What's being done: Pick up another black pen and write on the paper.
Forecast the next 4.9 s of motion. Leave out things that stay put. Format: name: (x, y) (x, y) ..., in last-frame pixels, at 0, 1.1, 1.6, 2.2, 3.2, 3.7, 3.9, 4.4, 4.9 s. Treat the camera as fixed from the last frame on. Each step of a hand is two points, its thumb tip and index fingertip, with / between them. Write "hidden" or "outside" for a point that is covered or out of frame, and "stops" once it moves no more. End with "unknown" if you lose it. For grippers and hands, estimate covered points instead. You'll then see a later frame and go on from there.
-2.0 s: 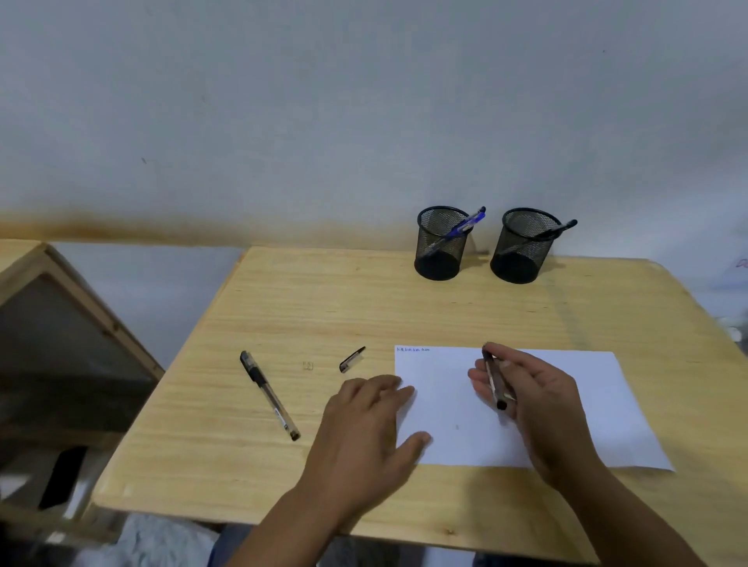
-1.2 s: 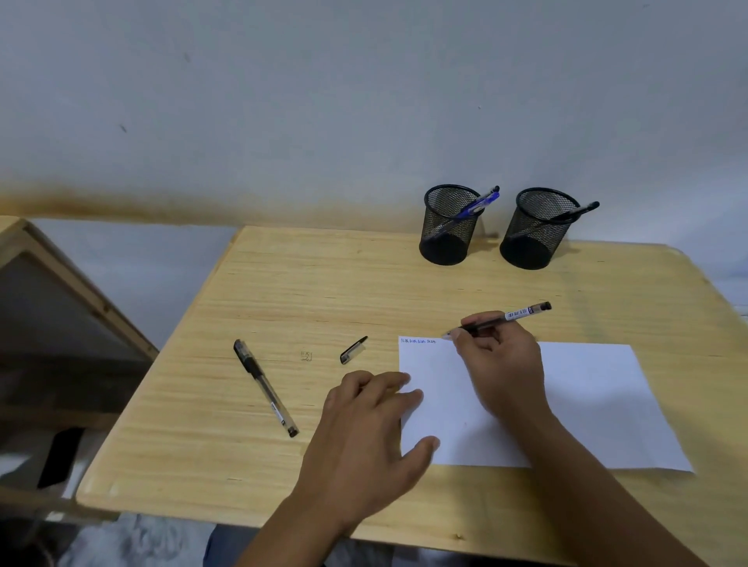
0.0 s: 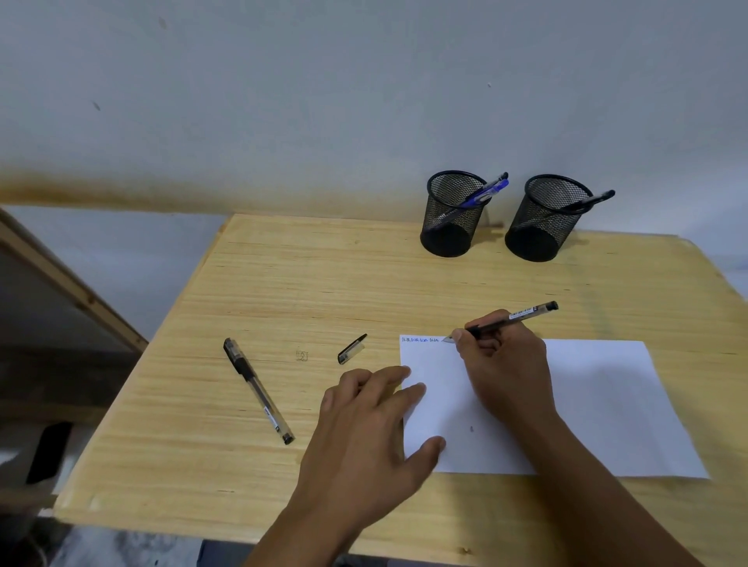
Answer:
black gel pen: (503, 323) (572, 361) (596, 380) (605, 408) outside outside hidden hidden hidden
pen cap with black clip: (352, 348) (358, 341) (387, 349) (512, 408) outside outside hidden hidden hidden
left hand: (444, 440)/(426, 381) (374, 355)/(372, 326) (388, 357)/(395, 348) (525, 420)/(523, 404) outside outside outside outside (684, 433)/(686, 380)
right hand: (459, 328)/(462, 330) (512, 373)/(517, 367) (531, 387)/(539, 376) (545, 417)/(554, 411) outside outside outside outside outside

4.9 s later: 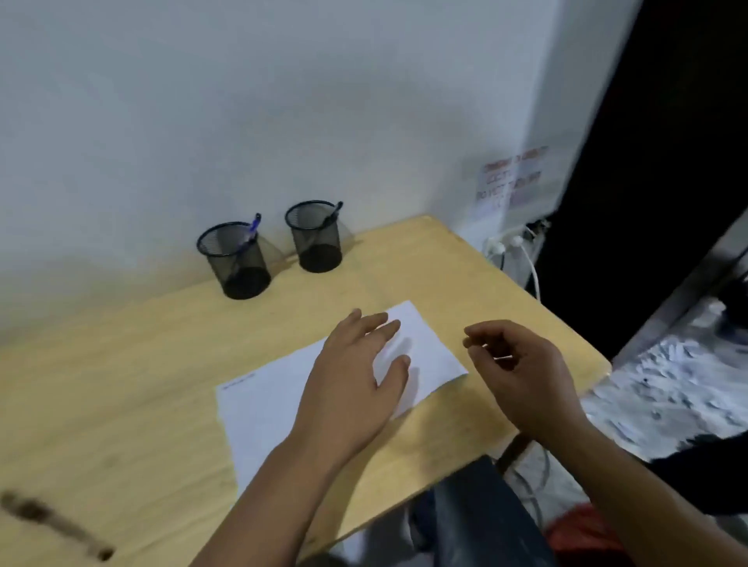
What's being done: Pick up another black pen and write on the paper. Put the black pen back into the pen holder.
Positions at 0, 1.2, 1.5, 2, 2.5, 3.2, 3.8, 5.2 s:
black pen with clear barrel: (58, 525) (88, 497) (166, 448) (255, 403) (315, 388) (329, 380) (318, 333) (301, 335)
pen cap with black clip: (16, 505) (33, 504) (134, 454) (218, 407) (182, 402) (189, 410) stops
left hand: (405, 354)/(399, 317) outside/(30, 490) (99, 460)/(116, 450) (183, 414)/(196, 403) (170, 408)/(170, 395) (258, 471)/(239, 423) (258, 475)/(240, 426) (261, 474)/(244, 430)
right hand: (470, 347)/(465, 336) (87, 504)/(73, 497) (135, 465)/(137, 463) (207, 416)/(203, 421) (287, 369)/(274, 353) (312, 353)/(293, 352) (275, 344)/(271, 337) (261, 356)/(273, 358)

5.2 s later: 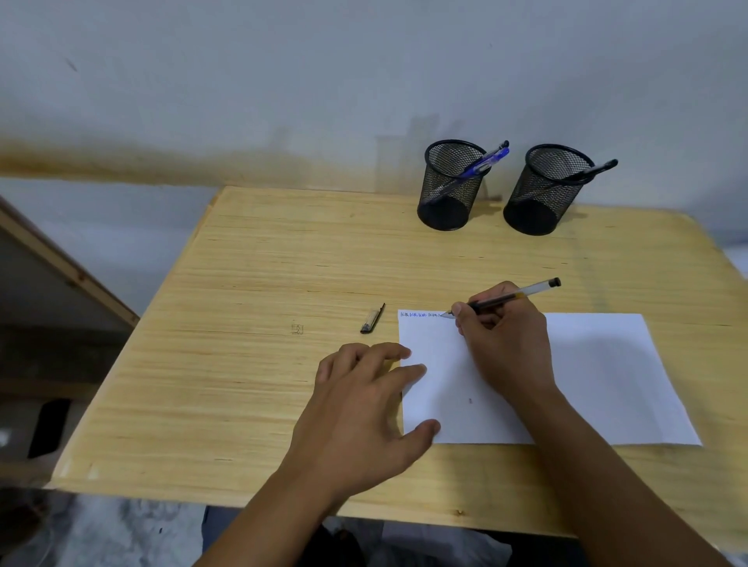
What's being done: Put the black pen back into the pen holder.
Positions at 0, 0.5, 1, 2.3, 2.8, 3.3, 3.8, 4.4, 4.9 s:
black pen with clear barrel: (504, 299) (506, 299) (505, 299) (531, 298) (593, 341) (636, 366) (589, 366) (591, 403) (623, 321)
pen cap with black clip: (373, 319) (373, 319) (373, 319) (373, 319) (373, 319) (379, 322) (440, 373) (479, 401) (557, 361)
left hand: (438, 425)/(425, 369) (439, 424)/(424, 369) (440, 423)/(425, 368) (440, 424)/(426, 364) (408, 370)/(404, 339) (381, 325)/(384, 318) (436, 382)/(446, 370) (479, 407)/(490, 393) (563, 376)/(557, 344)
right hand: (458, 303)/(467, 310) (461, 303)/(470, 310) (461, 304)/(470, 310) (485, 293)/(483, 302) (536, 332)/(538, 337) (565, 359)/(570, 365) (508, 371)/(523, 363) (514, 417)/(515, 397) (586, 346)/(607, 349)

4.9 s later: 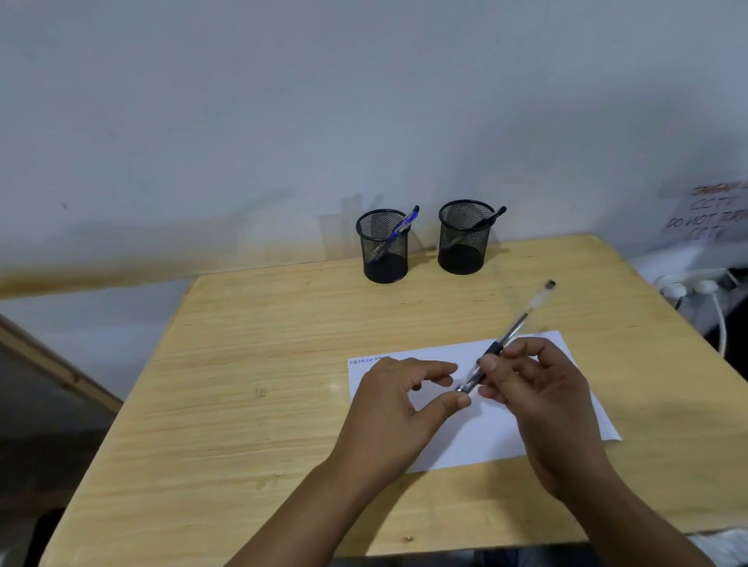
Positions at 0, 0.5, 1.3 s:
black pen with clear barrel: (506, 338) (520, 222) hidden
pen cap with black clip: (470, 381) (561, 228) hidden
left hand: (466, 392)/(460, 366) (471, 275)/(450, 258) (471, 242)/(454, 233)
right hand: (484, 364)/(498, 363) (545, 224)/(525, 226) (474, 221)/(475, 204)

